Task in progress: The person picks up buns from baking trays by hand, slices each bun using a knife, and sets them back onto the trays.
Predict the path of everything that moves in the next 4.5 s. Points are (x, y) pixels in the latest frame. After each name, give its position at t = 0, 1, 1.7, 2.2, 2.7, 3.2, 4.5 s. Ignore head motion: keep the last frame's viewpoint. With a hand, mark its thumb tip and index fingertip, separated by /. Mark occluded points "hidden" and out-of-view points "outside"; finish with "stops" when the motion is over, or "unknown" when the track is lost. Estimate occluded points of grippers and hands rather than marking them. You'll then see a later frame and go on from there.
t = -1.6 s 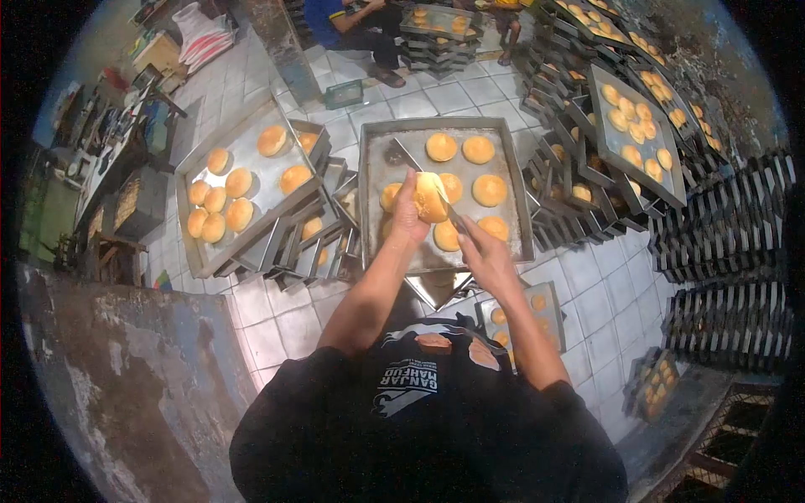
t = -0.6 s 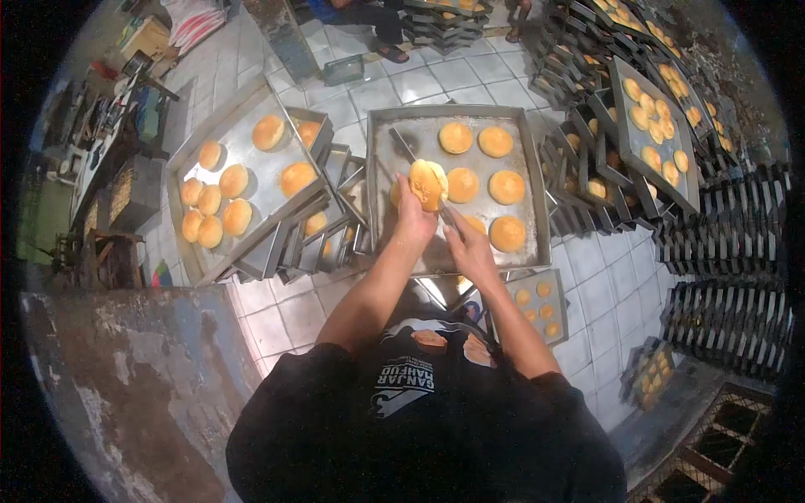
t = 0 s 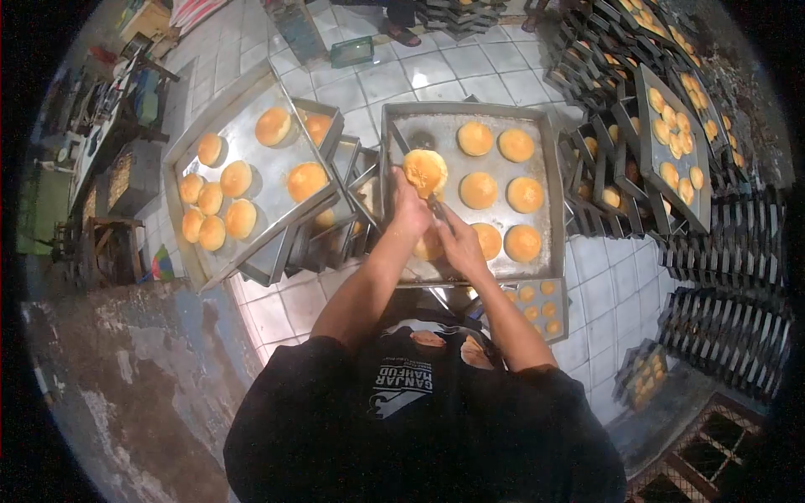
long knife: (420, 176) (544, 271) (530, 269) (513, 257) (500, 254) (503, 255) (504, 280)
golden round bun: (424, 172) (414, 158) stops
golden round bun: (485, 241) (490, 262) (490, 223) (479, 223) (474, 225) (488, 237) (478, 229)
left hand: (395, 166)/(420, 166) (500, 266)/(489, 242) (469, 192)/(485, 192) (469, 187)/(473, 189) (456, 188)/(465, 194) (453, 200)/(476, 201) (447, 207)/(467, 209)
right hand: (440, 223)/(444, 203) (547, 324)/(547, 307) (543, 329)/(547, 303) (534, 313)/(537, 290) (520, 306)/(524, 283) (519, 307)/(523, 284) (518, 318)/(520, 301)

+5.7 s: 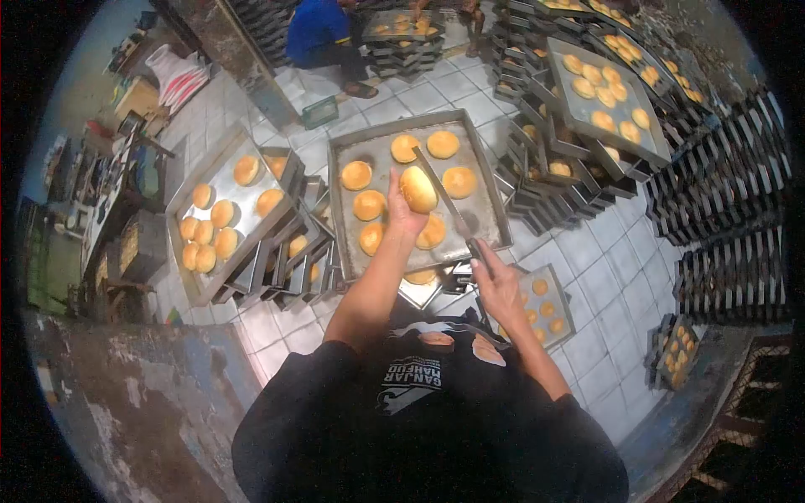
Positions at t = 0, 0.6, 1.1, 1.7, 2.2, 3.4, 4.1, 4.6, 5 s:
long knife: (449, 205) (444, 208) (450, 222) (444, 216) (442, 209) (539, 272) (500, 214) (436, 203) (431, 166)
golden round bun: (419, 190) (411, 193) (414, 198) (436, 208) (445, 209) (471, 230) stops
golden round bun: (458, 182) (458, 182) (458, 182) (458, 182) (458, 182) (461, 180) (443, 177) (398, 169) (429, 186)
left hand: (392, 169)/(413, 169) (399, 165)/(403, 168) (400, 174)/(411, 174) (408, 182)/(426, 184) (415, 193)/(438, 190) (457, 178)/(456, 180) (433, 161)/(441, 162) (370, 150)/(391, 150) (406, 159)/(422, 164)
right hand: (477, 262)/(482, 240) (475, 257)/(480, 239) (480, 268)/(483, 250) (463, 256)/(467, 239) (456, 256)/(463, 243) (541, 318)/(541, 310) (508, 256)/(511, 242) (469, 263)/(475, 238) (460, 225)/(465, 206)

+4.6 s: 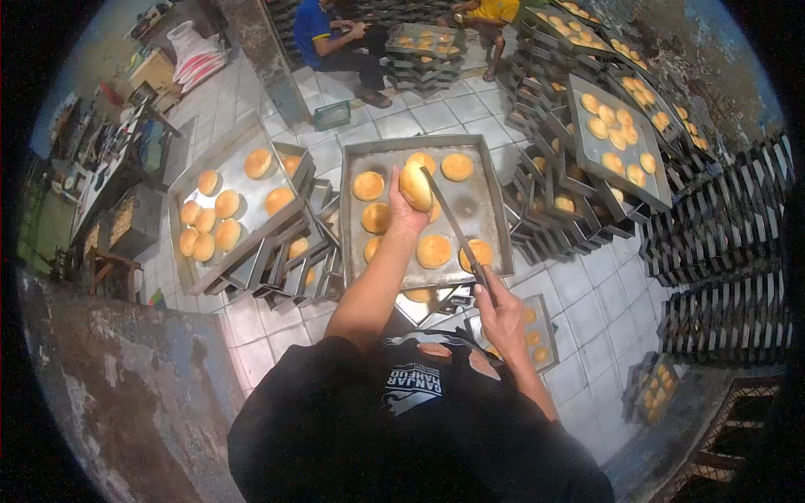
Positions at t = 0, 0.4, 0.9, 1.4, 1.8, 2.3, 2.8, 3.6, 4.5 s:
long knife: (455, 228) (456, 191) (455, 201) (459, 220) (456, 218) (451, 220) (456, 217) (508, 297) (445, 233)
golden round bun: (416, 187) (446, 208) (447, 215) (449, 221) (452, 223) (449, 221) (458, 222) (466, 213) (466, 213)
golden round bun: (431, 209) (431, 209) (431, 209) (431, 209) (431, 209) (431, 209) (431, 209) (426, 208) (411, 201)
left hand: (393, 165)/(413, 168) (428, 180)/(442, 186) (433, 185)/(443, 191) (439, 191)/(445, 197) (437, 192)/(450, 201) (425, 194)/(448, 199) (433, 205)/(457, 208) (431, 194)/(420, 185) (388, 178)/(408, 181)
right hand: (481, 288)/(488, 265) (477, 252)/(482, 234) (477, 251)/(482, 233) (478, 263)/(483, 243) (473, 263)/(477, 246) (468, 267)/(473, 251) (465, 266)/(471, 250) (511, 331)/(510, 323) (469, 290)/(475, 268)

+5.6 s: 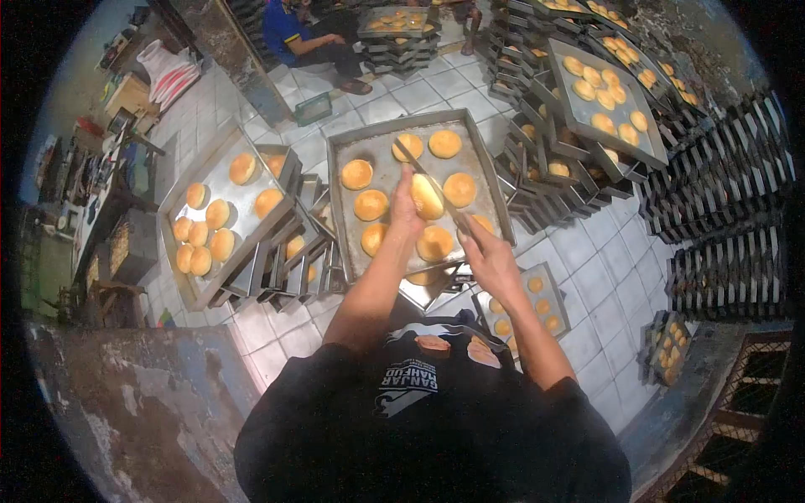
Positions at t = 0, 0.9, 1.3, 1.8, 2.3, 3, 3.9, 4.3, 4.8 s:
long knife: (435, 189) (444, 211) (436, 206) (432, 205) (424, 198) (457, 234) (475, 226) (461, 187) (423, 204)
golden round bun: (426, 196) (430, 205) (432, 204) (429, 198) (426, 195) (423, 198) (441, 214) stops
golden round bun: (406, 147) (406, 147) (406, 147) (406, 147) (406, 147) (406, 147) (424, 173) (408, 165) (384, 169)
left hand: (401, 166)/(420, 176) (404, 173)/(425, 183) (399, 178)/(427, 183) (398, 182)/(425, 181) (395, 186)/(419, 182) (399, 175)/(412, 185) (429, 180)/(418, 155) (388, 152)/(403, 150) (355, 151)/(379, 150)
right hand: (468, 240)/(471, 217) (467, 249)/(469, 229) (463, 254)/(465, 233) (458, 249)/(460, 232) (450, 241)/(453, 224) (481, 269)/(484, 258) (496, 276)/(500, 263) (482, 255)/(486, 239) (462, 267)/(465, 240)

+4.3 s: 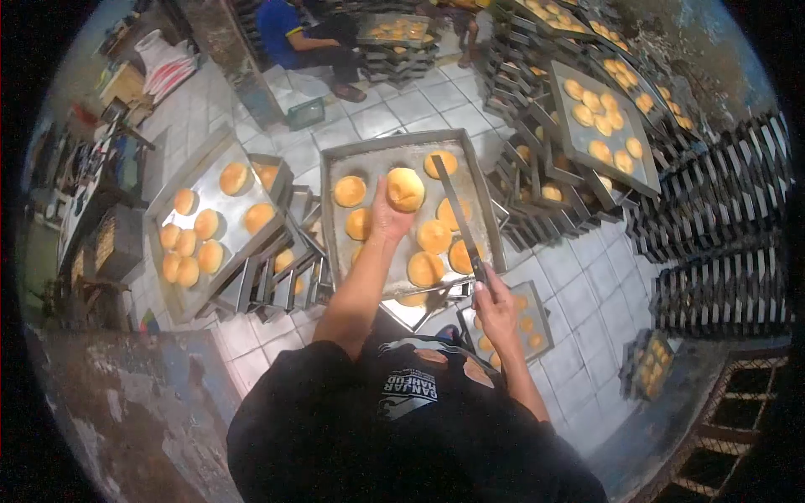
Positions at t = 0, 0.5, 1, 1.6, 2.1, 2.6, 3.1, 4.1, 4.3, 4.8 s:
long knife: (459, 218) (423, 238) (422, 235) (418, 191) (422, 207) (426, 223) (421, 235) (433, 241) (430, 236) (417, 232)
golden round bun: (405, 190) (382, 197) (387, 198) (418, 211) (419, 216) (412, 212) (398, 207) (414, 217) stops
left hand: (386, 175)/(401, 173) (354, 175)/(378, 176) (364, 173)/(383, 173) (389, 178)/(410, 184) (395, 184)/(409, 190) (385, 183)/(405, 189) (371, 185)/(395, 187) (383, 193)/(409, 193) (388, 187)/(409, 191) (384, 202)/(411, 199)
right hand: (477, 288)/(481, 270) (458, 302)/(462, 276) (456, 300)/(461, 274) (448, 262)/(452, 237) (452, 269)/(455, 243) (455, 281)/(460, 256) (449, 283)/(452, 260) (452, 267)/(450, 246) (454, 264)/(450, 246) (438, 275)/(438, 259)

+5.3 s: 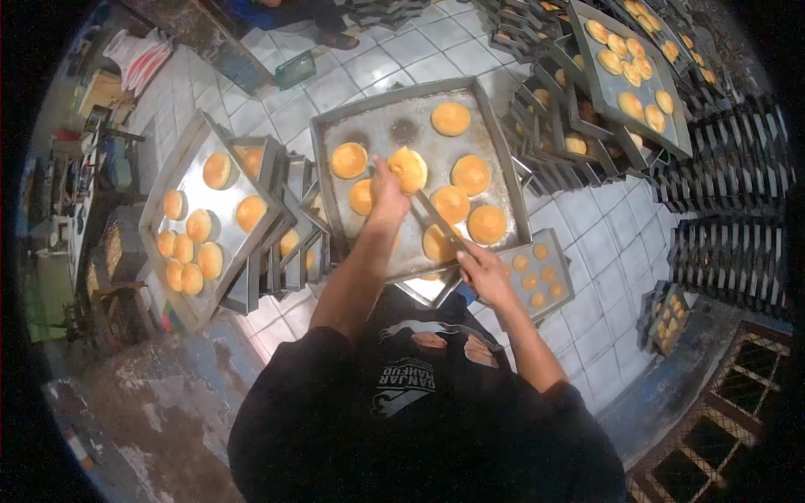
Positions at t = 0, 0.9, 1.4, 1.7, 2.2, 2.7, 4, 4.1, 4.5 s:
long knife: (438, 219) (523, 206) (465, 219) (445, 250) (429, 228) (440, 238) (440, 212) (449, 224) (463, 264)
golden round bun: (450, 118) (471, 133) (409, 169) (392, 184) (413, 197) (408, 196) (428, 193) (430, 199) (412, 195)
left hand: (375, 156)/(396, 155) (477, 130)/(462, 117) (370, 146)/(397, 143) (354, 158)/(381, 155) (379, 166)/(401, 169) (367, 165)/(402, 165) (397, 183)/(426, 175) (394, 178)/(424, 172) (371, 174)/(401, 165)
right hand: (460, 256)/(456, 240) (531, 275)/(530, 258) (502, 298)/(508, 269) (491, 318)/(496, 292) (477, 297)/(480, 269) (481, 302)/(484, 270) (471, 267)/(473, 238) (478, 270)/(478, 243) (492, 308)/(491, 279)

